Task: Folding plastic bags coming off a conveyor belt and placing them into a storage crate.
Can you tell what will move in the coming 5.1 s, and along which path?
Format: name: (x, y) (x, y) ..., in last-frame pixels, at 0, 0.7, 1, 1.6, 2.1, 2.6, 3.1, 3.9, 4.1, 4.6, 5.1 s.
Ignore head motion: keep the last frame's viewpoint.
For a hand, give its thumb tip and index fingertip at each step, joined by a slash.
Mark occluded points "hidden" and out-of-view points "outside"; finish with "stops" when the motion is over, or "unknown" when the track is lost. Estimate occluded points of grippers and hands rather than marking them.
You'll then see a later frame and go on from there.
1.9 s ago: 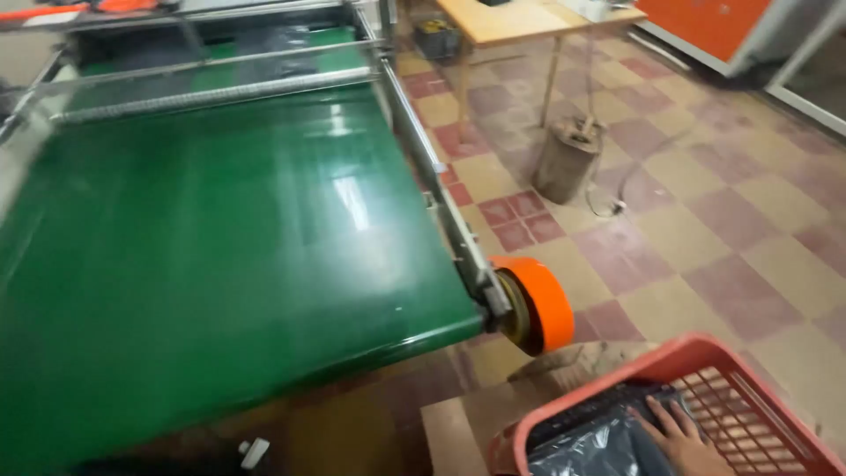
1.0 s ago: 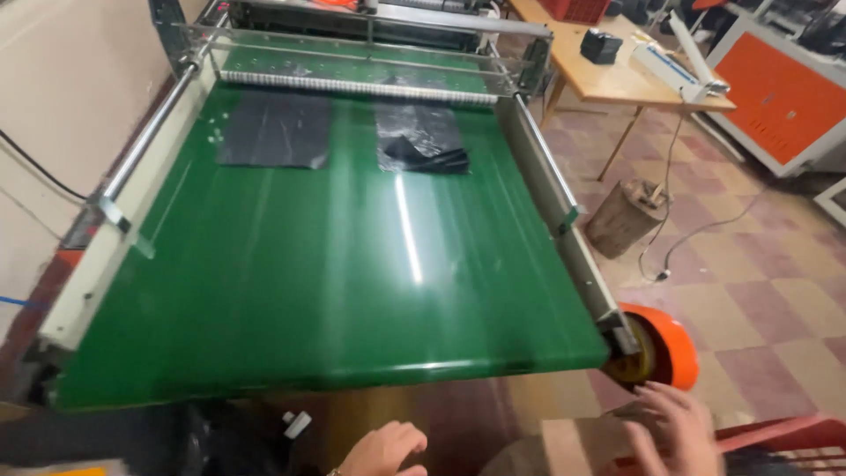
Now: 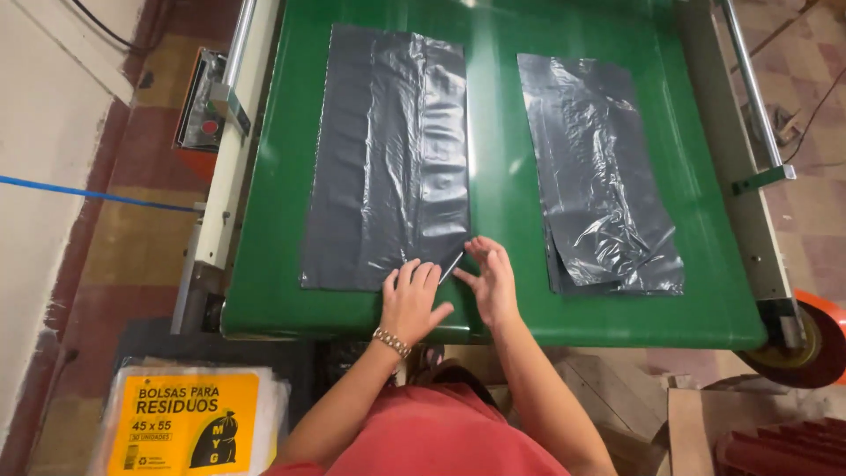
black plastic bag stack: (390, 161) (408, 160) (443, 203) (436, 177) (444, 169) (440, 180) (436, 201) (441, 231) (442, 232) (421, 237) (421, 237)
left hand: (452, 309)/(437, 268) (345, 270)/(353, 258) (344, 320)/(359, 302) (382, 120)/(369, 111) (402, 128)/(389, 115) (345, 135)/(377, 156) (376, 241)/(377, 211) (407, 193)/(401, 211) (414, 220)/(402, 218) (573, 223)/(567, 195) (634, 213)/(619, 183)
right hand: (491, 252)/(481, 241) (466, 253)/(462, 253) (505, 315)/(498, 309) (495, 148)/(497, 151) (470, 140)/(482, 124) (491, 210)/(486, 204) (480, 237)/(479, 230) (450, 263)/(442, 257) (451, 252)/(449, 254) (665, 243)/(675, 245) (663, 221)/(665, 219)

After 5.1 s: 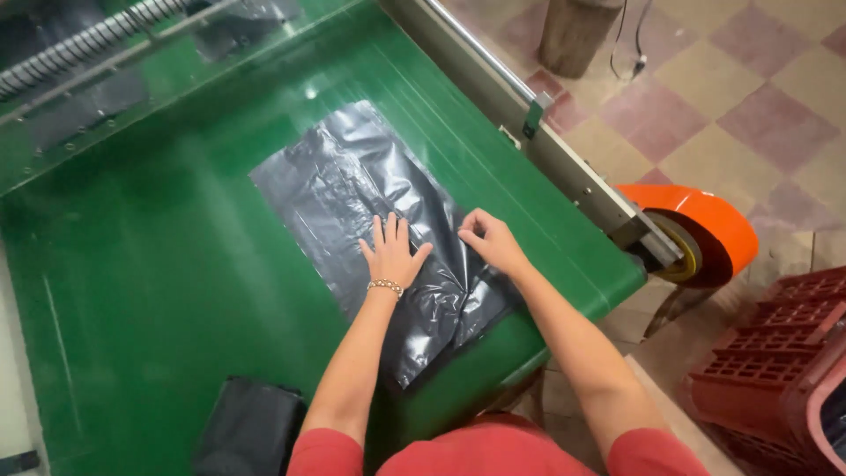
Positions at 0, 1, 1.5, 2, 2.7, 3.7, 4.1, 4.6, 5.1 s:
black plastic bag stack: (386, 238) (380, 233) (383, 238) (402, 283) (401, 256) (403, 298) (401, 297) (448, 301) (475, 280)
left hand: (430, 245)/(403, 223) (457, 298)/(427, 254) (453, 374)/(421, 326) (374, 389)/(371, 382) (318, 221)/(310, 226) (311, 297)/(311, 293) (341, 342)/(339, 347) (429, 294)/(431, 302) (444, 266)/(432, 263)
right hand: (460, 234)/(462, 230) (481, 280)/(503, 267) (473, 269)/(478, 227) (521, 315)/(499, 295) (405, 190)/(404, 155) (450, 304)/(440, 311) (457, 324)/(440, 309) (441, 365)/(413, 355) (490, 281)/(473, 287)

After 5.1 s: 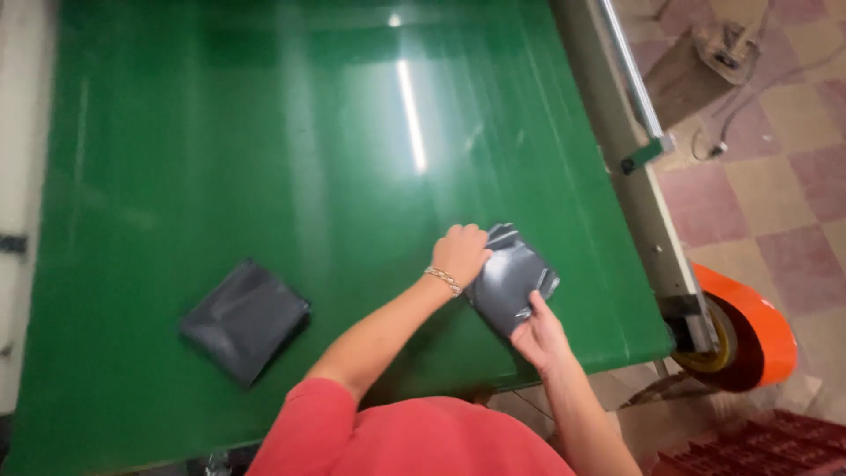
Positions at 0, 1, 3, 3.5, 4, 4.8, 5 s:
black plastic bag stack: (510, 279) (247, 307) outside outside outside outside outside
left hand: (491, 254)/(481, 245) (228, 286)/(206, 274) unknown
right hand: (530, 288)/(510, 286) (262, 319)/(281, 308) outside outside outside outside/(810, 463) outside/(790, 459)

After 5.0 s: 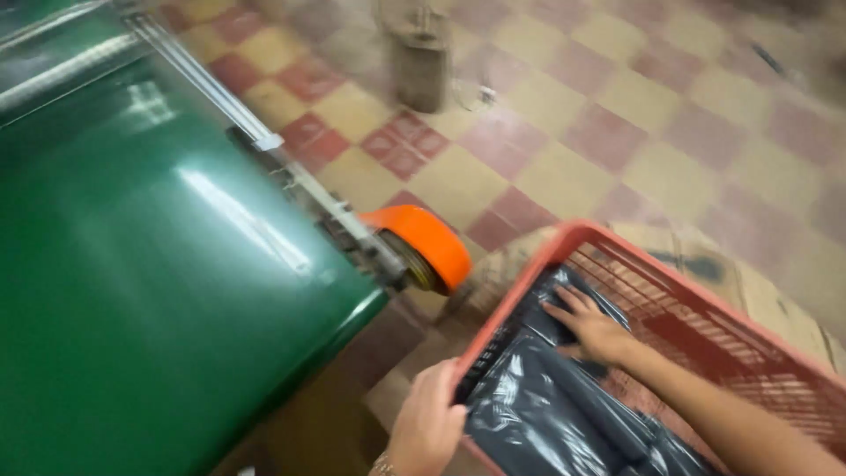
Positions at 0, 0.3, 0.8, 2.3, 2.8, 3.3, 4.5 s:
left hand: (459, 405)/(459, 359) (424, 458)/(414, 399) outside unknown
right hand: (557, 352)/(544, 302) (585, 292)/(574, 270) (296, 419)/(285, 403) unknown

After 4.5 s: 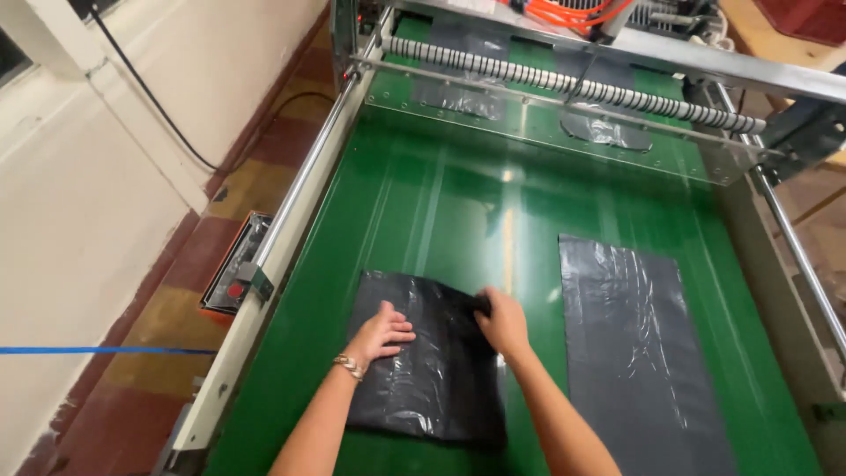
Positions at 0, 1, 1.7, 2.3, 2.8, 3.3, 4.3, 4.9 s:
black plastic bag stack: (430, 360) (412, 411) (419, 416) stops
black plastic bag stack: (634, 354) (634, 354) (634, 354) (657, 392) (649, 388) (677, 402) (605, 437) (629, 448)
left hand: (386, 300)/(405, 319) (350, 454)/(348, 450) (396, 390)/(380, 389) outside outside outside (557, 348)/(539, 334) (553, 364)/(580, 394)
right hand: (475, 314)/(480, 299) (388, 472)/(380, 427) (531, 468)/(528, 456) outside outside outside (659, 393)/(675, 361) (695, 415)/(695, 412)

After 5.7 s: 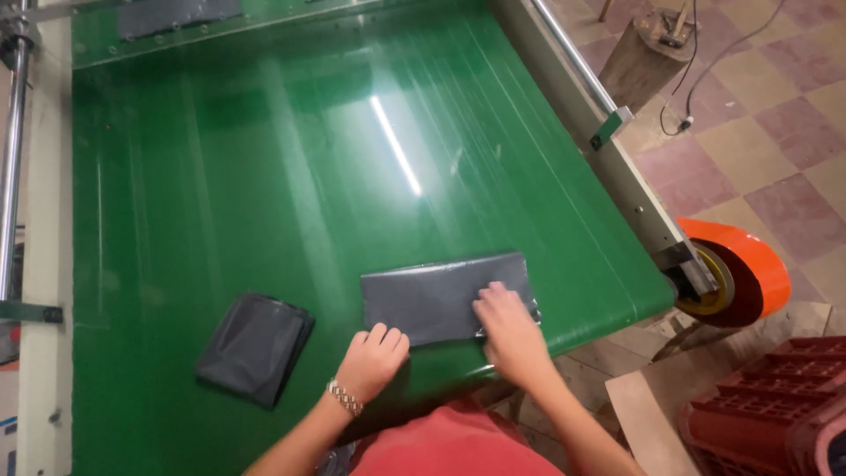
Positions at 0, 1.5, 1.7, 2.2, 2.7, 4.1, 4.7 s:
black plastic bag stack: (447, 300) (386, 327) (264, 346) (271, 341) (314, 391) outside outside
left hand: (404, 341)/(396, 352) (356, 336)/(333, 338) (220, 340)/(201, 344) (266, 315)/(240, 305) (309, 372)/(295, 362) outside outside
right hand: (500, 336)/(479, 304) (409, 324)/(419, 301) (301, 349)/(306, 325) (284, 348)/(303, 325) (315, 379)/(302, 326) outside outside

